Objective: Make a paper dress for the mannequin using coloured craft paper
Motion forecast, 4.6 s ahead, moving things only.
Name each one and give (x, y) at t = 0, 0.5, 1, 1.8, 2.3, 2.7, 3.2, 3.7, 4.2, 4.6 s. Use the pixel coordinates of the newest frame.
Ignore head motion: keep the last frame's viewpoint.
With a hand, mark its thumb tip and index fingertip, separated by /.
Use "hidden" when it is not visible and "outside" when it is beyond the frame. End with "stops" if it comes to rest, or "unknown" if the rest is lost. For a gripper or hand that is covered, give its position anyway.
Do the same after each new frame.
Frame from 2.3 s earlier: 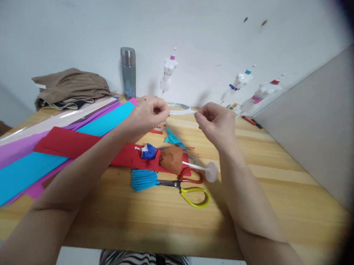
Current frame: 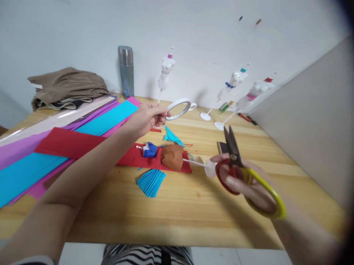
white tape roll: (178, 109) (188, 109) (191, 115) (187, 117) (179, 116) (181, 117) (182, 116) (182, 114) (176, 112) (168, 106)
scissors with red and yellow handles: (239, 168) (220, 143) (210, 135) (197, 138) (198, 140) (200, 143) (196, 136) (196, 135) (191, 135) (203, 129)
left hand: (166, 112)/(165, 117) (172, 115)/(168, 120) (175, 120)/(171, 125) (174, 120)/(170, 126) (171, 118)/(173, 124) (173, 119)/(175, 124) (173, 118)/(175, 124) (174, 116)/(174, 122) (169, 116)/(168, 122) (161, 111)/(161, 117)
right hand: (219, 175)/(209, 162) (216, 138)/(201, 141) (204, 127)/(196, 138) (187, 141)/(195, 138) unknown

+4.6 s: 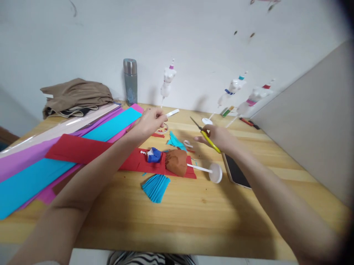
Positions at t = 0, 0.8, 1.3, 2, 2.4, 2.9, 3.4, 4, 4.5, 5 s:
white tape roll: (172, 113) (179, 124) (180, 123) (187, 132) (194, 139) stops
scissors with red and yellow handles: (206, 135) (201, 143) (197, 150) stops
narrow red paper strip: (163, 160) (163, 160) (163, 160) (163, 160) (163, 160) (163, 160) (162, 165) (169, 146) (171, 143) (172, 144)
left hand: (165, 118)/(165, 123) (171, 124)/(173, 129) (174, 124)/(174, 130) (172, 128)/(171, 133) (173, 129)/(173, 135) (171, 130)/(172, 135) (172, 125)/(172, 131) (155, 148)/(150, 151) (162, 151)/(157, 156) (162, 148)/(159, 151)

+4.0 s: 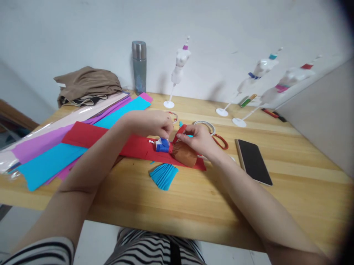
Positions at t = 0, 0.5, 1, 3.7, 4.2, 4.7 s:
left hand: (164, 136)/(158, 139) (170, 140)/(165, 145) (171, 137)/(167, 141) (169, 144)/(167, 146) (169, 143)/(166, 146) (169, 142)/(169, 143)
right hand: (176, 136)/(176, 140) (176, 135)/(177, 139) (177, 135)/(180, 140) (179, 132)/(175, 132) unknown

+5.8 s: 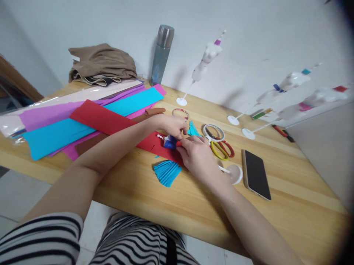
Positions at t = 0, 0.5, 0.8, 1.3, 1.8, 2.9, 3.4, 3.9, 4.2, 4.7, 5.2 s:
mannequin in blue and brown paper dress: (178, 147) (178, 147) (178, 147) (178, 147) (178, 147) (188, 146) (228, 101) (251, 95) (240, 99) (286, 115) (325, 119)
narrow red paper strip: (179, 145) (179, 145) (179, 145) (177, 151) (177, 149) (179, 149) (208, 94) (225, 89) (219, 92) (239, 108) (246, 114)
left hand: (178, 137)/(181, 140) (180, 136)/(190, 139) (183, 125)/(183, 129) (170, 137)/(179, 134) (174, 136)/(178, 138) (188, 110)/(183, 109) (198, 81)/(192, 88) (221, 96)/(217, 96) (219, 101)/(213, 93) (241, 119)/(227, 98) (241, 126)/(223, 112)
right hand: (179, 146)/(176, 149) (178, 144)/(176, 149) (179, 145)/(178, 151) (178, 150)/(175, 154) (174, 155)/(173, 149) (214, 157)/(212, 161) (206, 133)/(208, 134) unknown

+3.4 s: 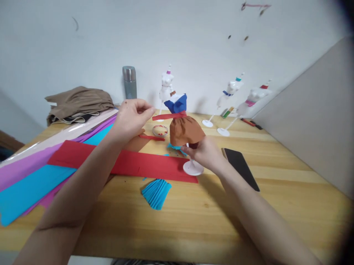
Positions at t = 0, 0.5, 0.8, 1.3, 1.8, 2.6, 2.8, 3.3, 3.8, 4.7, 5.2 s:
mannequin in blue and brown paper dress: (181, 121) (176, 125) (173, 127) (185, 140) (192, 144) stops
narrow red paper strip: (170, 116) (168, 118) (166, 121) (179, 131) (185, 136) (187, 137) (186, 136) (189, 140) (194, 142) (195, 143) (194, 146)
left hand: (155, 111)/(154, 116) (173, 120)/(175, 117) (174, 123)/(171, 116) (191, 136)/(182, 118) (194, 141)/(181, 130) (192, 140)/(180, 135) (188, 137)/(180, 133) (184, 139)/(185, 147) (192, 142)/(189, 152) (187, 124)/(183, 141) (194, 141)/(184, 149)

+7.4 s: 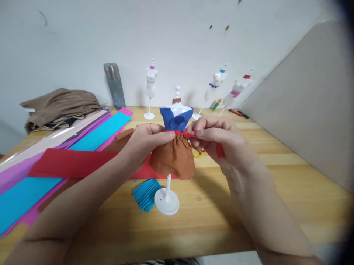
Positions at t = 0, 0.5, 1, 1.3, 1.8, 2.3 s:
narrow red paper strip: (188, 135) (187, 134) (181, 137) (179, 137) (182, 143) (187, 144)
left hand: (180, 135)/(173, 144) (178, 135)/(170, 141) (177, 136)/(174, 138) (178, 136)/(173, 140) (175, 135)/(164, 144) (178, 136)/(172, 141)
right hand: (192, 134)/(201, 138) (192, 135)/(200, 141) (182, 140)/(188, 151) (181, 140)/(182, 149) (186, 133)/(189, 138) (177, 134)/(198, 138)

